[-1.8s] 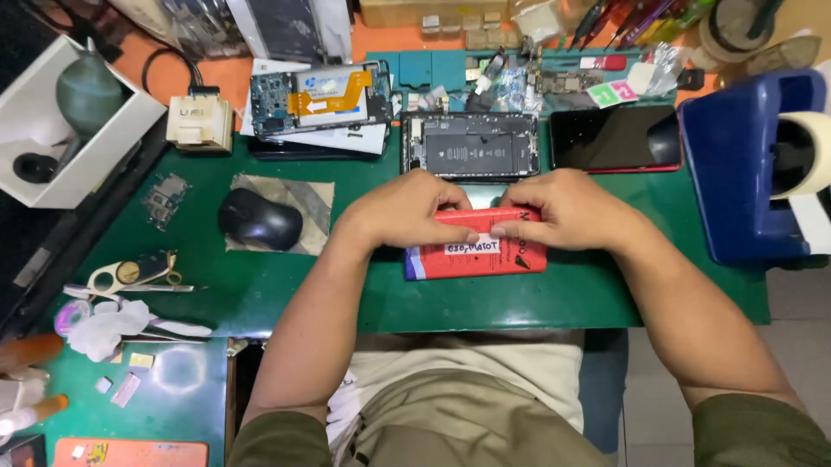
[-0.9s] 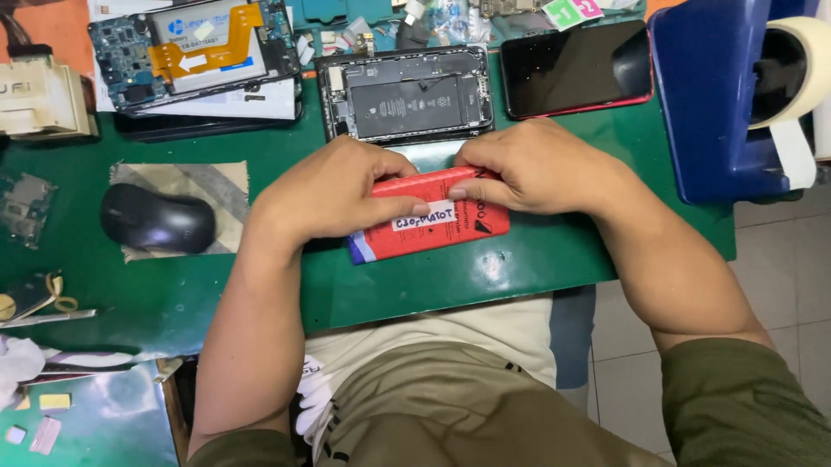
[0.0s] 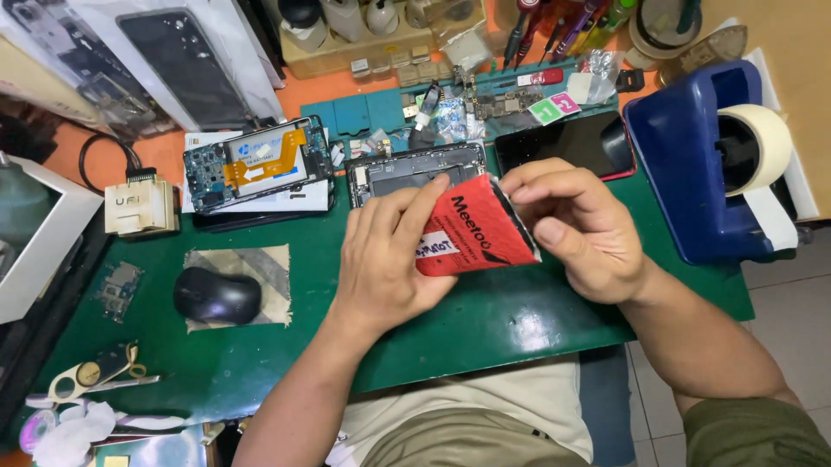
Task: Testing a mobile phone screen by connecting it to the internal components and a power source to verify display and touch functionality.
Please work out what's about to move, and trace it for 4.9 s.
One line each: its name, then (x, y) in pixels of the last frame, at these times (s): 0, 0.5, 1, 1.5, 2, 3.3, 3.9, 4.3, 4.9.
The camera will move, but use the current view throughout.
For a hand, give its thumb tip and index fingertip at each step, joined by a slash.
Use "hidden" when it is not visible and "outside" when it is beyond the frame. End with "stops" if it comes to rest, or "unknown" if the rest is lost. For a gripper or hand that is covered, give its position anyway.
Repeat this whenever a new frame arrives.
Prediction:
red bubble-wrap pouch with label: (461, 233) (464, 228) (481, 248) (484, 249) (452, 235) (498, 277) stops
black phone with exposed back: hidden hidden (505, 241) (522, 209) (537, 180) (468, 228) (437, 243) (453, 248) (448, 247)
left hand: (457, 252)/(439, 183) (430, 262)/(447, 184) (465, 256)/(458, 195) (447, 280)/(469, 201) (431, 270)/(437, 175) (466, 279)/(462, 190) (436, 267)/(459, 197) (453, 273)/(467, 220) (451, 270)/(459, 215)
right hand: (545, 225)/(525, 201) (521, 212)/(520, 203) (529, 241)/(526, 220) (528, 227)/(519, 226) (557, 161)/(560, 141) (507, 211)/(502, 191) (506, 228)/(509, 203) (478, 219)/(490, 214) (473, 238)/(471, 208)

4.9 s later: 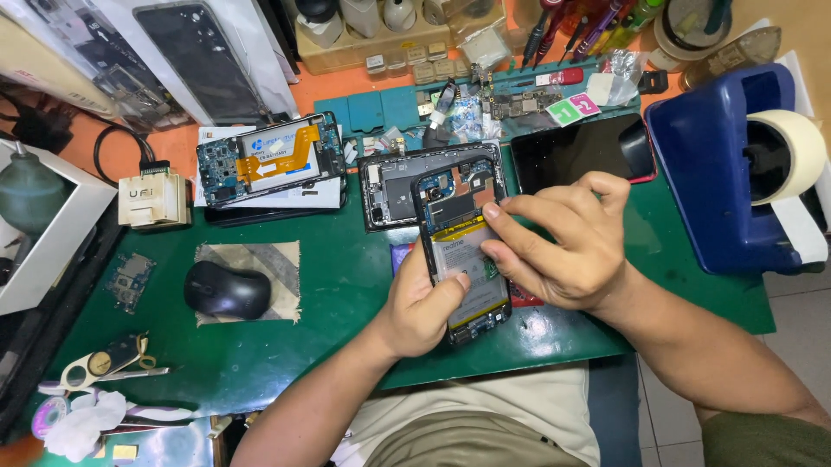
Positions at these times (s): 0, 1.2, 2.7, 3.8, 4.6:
black phone with exposed back: (462, 250) (458, 238) (440, 272) (432, 269) (431, 270)
left hand: (464, 274)/(474, 217) (437, 214)/(466, 195) (458, 252)/(409, 155) (438, 233)/(389, 163) (438, 235)/(386, 163)
right hand: (488, 243)/(488, 212) (491, 230)/(500, 160) (482, 279)/(475, 277) (475, 262)/(472, 267) (475, 262)/(477, 271)

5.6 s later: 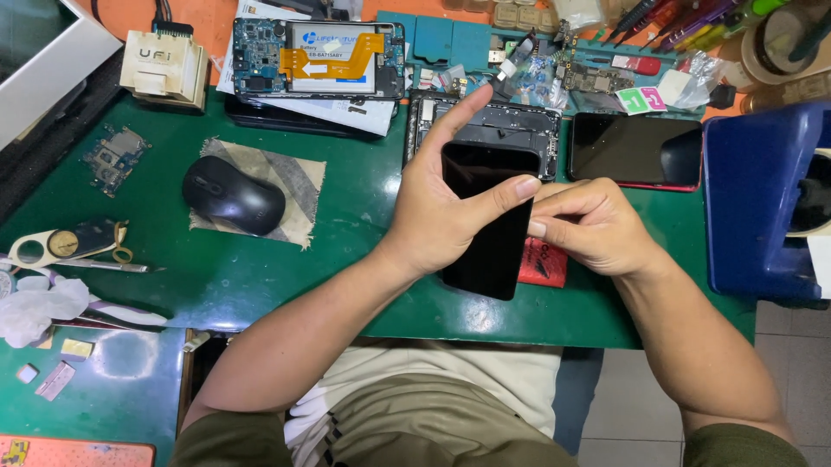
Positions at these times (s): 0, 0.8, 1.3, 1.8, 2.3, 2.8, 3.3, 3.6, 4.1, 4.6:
black phone with exposed back: (490, 221) (490, 222) (529, 193) (558, 229) (565, 214) (524, 222) (496, 244) (503, 244) (522, 249) (534, 248)
multi-head charging cable with blue LED: hidden hidden hidden outside (825, 302) (774, 391) outside outside outside outside
left hand: (528, 180)/(488, 94) (529, 182)/(490, 95) (486, 151)/(471, 90) (510, 200)/(516, 192) (525, 177)/(528, 174) (490, 166)/(478, 183) (480, 173)/(488, 178) (482, 174)/(494, 179) (486, 180)/(486, 184) (504, 183)/(498, 191)
right hand: (529, 226)/(526, 234) (531, 228)/(523, 233) (583, 222)/(588, 190) (781, 306)/(806, 286) (788, 300)/(804, 291) (671, 397)/(652, 410) (675, 397)/(665, 361) (673, 373)/(651, 320) (670, 370)/(666, 345) (674, 344)/(669, 337)

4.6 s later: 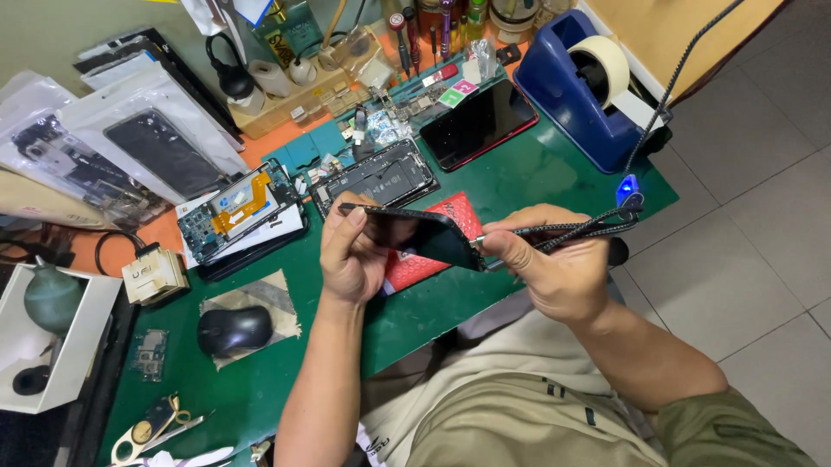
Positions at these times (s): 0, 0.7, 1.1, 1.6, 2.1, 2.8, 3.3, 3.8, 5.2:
black phone with exposed back: (415, 236) (420, 223) (436, 211) (458, 215) (469, 223) (474, 232) (474, 229) (465, 213) (458, 211)
multi-head charging cable with blue LED: (628, 192) (633, 207) (627, 175) (639, 163) (643, 167) (640, 164) (639, 165) (641, 164) (644, 159)
left hand: (363, 211)/(367, 218) (377, 203)/(374, 211) (402, 207)/(393, 203) (425, 230)/(419, 220) (428, 241)/(429, 246) (438, 248)/(429, 240) (431, 241)/(428, 238) (427, 231)/(416, 222) (426, 222)/(413, 209)
right hand: (491, 237)/(493, 235) (497, 208)/(504, 205) (493, 216)/(500, 213) (511, 212)/(515, 199) (517, 224)/(522, 201) (518, 227)/(525, 204) (520, 232)/(525, 204) (516, 218)/(516, 206) (514, 217)/(514, 203)

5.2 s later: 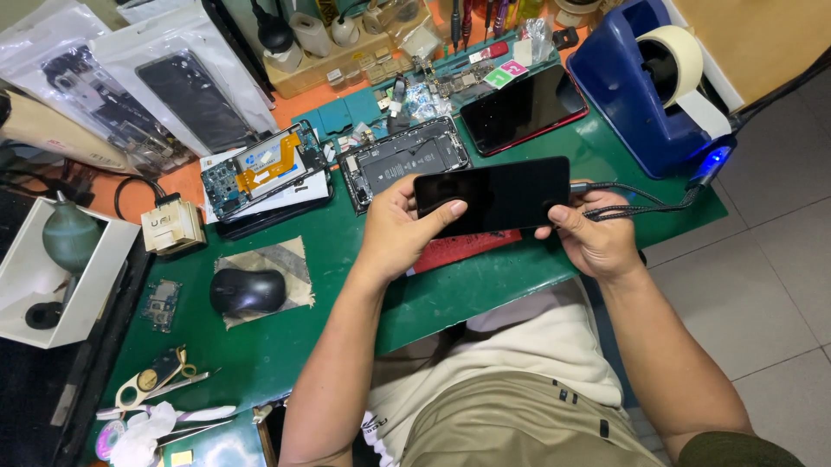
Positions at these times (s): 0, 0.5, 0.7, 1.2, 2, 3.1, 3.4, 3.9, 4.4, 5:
black phone with exposed back: (493, 197) (492, 196) (491, 196) (491, 197) (479, 213) (476, 219) (474, 223) (477, 219) (475, 228) (479, 221)
multi-head charging cable with blue LED: (710, 165) (711, 163) (711, 164) (709, 165) (711, 166) (712, 175) (710, 175) (707, 177) (705, 186) (700, 161)
left hand: (461, 204)/(448, 190) (460, 205)/(448, 188) (461, 204)/(447, 187) (461, 204)/(447, 187) (443, 228)/(436, 209) (443, 237)/(431, 216) (439, 245)/(429, 221) (441, 242)/(430, 222) (440, 248)/(430, 230) (439, 237)/(431, 215)
right hand: (551, 211)/(553, 197) (551, 209)/(551, 195) (550, 209)/(550, 196) (551, 210)/(551, 197) (538, 210)/(538, 199) (555, 189)/(546, 192) (554, 188)/(544, 192) (556, 186)/(550, 192) (555, 197)/(550, 203) (558, 203)/(551, 207)

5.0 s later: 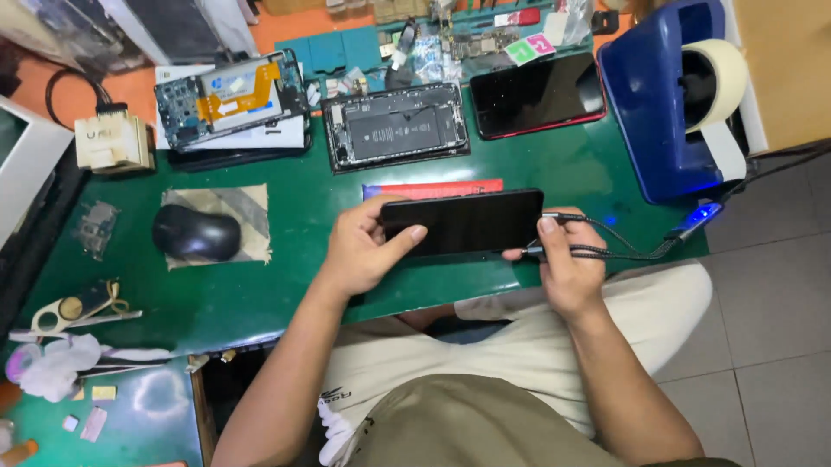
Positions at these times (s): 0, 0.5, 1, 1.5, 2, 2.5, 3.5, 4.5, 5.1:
multi-head charging cable with blue LED: (700, 218) (700, 230) (702, 232) (714, 225) (717, 222) (715, 225) (715, 225) (705, 220) (708, 219)

